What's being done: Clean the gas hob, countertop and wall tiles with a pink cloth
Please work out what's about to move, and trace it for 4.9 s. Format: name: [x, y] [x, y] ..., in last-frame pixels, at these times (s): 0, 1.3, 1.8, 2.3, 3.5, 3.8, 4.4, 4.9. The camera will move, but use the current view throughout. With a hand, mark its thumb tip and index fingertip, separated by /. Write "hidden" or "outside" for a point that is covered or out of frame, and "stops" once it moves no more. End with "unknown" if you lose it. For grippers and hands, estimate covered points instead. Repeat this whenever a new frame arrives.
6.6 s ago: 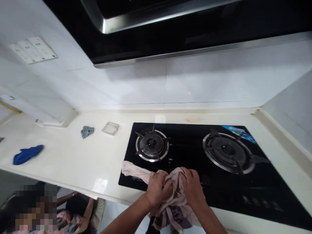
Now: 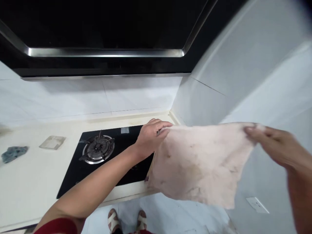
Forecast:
pink cloth: [197, 162] [167, 172] [201, 168] [160, 185] [99, 191] [133, 188] [91, 191] [72, 190]

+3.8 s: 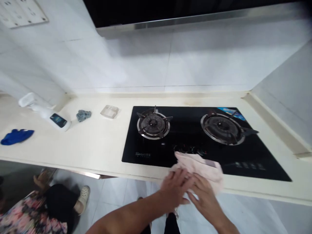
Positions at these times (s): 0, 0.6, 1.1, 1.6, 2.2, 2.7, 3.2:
pink cloth: [196, 172] [149, 162] [130, 155] [123, 164] [118, 130] [112, 121] [101, 155]
left hand: [193, 202]/[193, 178] [140, 170]/[142, 157] [120, 151]/[120, 139] [113, 182]/[111, 169] [114, 130]/[112, 124] [107, 122]/[105, 117] [95, 172]/[95, 159]
right hand: [188, 192]/[183, 184] [144, 161]/[143, 152] [124, 142]/[123, 136] [126, 177]/[118, 168] [118, 129]/[115, 123] [110, 120]/[109, 115] [103, 168]/[98, 155]

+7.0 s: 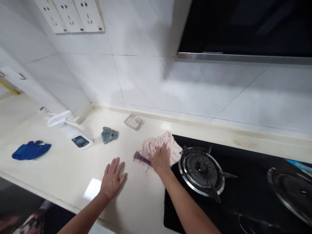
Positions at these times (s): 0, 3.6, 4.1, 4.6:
pink cloth: [159, 151] outside stops
white spray bottle: [76, 135] [130, 182] [135, 188] [134, 188]
left hand: [125, 173]/[124, 162] [146, 167]/[152, 153] [160, 171]/[161, 165] [160, 164]/[158, 162]
right hand: [151, 153]/[158, 148] [123, 183]/[132, 169] [131, 183]/[144, 167] [132, 178]/[149, 163]

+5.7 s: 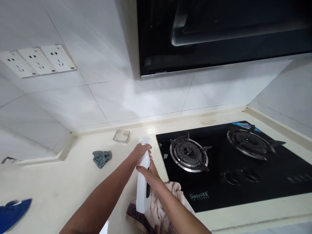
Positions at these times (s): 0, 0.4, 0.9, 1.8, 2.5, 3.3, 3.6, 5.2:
white spray bottle: [144, 177] [144, 175] [145, 169] [146, 168] [146, 167] [147, 184] [148, 180] [157, 197]
left hand: [154, 147]/[150, 147] [152, 147]/[149, 145] [155, 143]/[151, 144] [156, 143]/[154, 141] [154, 142]/[151, 140] [155, 154]/[152, 150] [156, 151]/[153, 148] [162, 174]/[158, 164]
right hand: [138, 167]/[144, 155] [138, 164]/[142, 154] [142, 157]/[145, 151] [140, 180]/[147, 168] [140, 178]/[146, 167] [139, 200]/[148, 180] [142, 197]/[147, 176] unknown

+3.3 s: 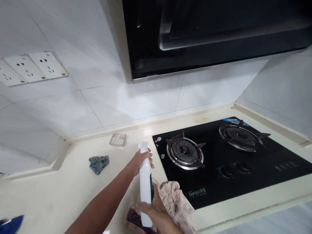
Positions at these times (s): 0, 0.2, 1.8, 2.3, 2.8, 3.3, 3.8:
white spray bottle: [146, 187] [147, 182] [157, 199] [152, 182] [155, 178] [186, 154] [214, 129]
left hand: [152, 155]/[149, 152] [152, 152]/[149, 149] [160, 174]/[156, 166] [156, 158]/[152, 152] [160, 154]/[155, 147] [194, 131]/[188, 124] [221, 113]/[212, 110]

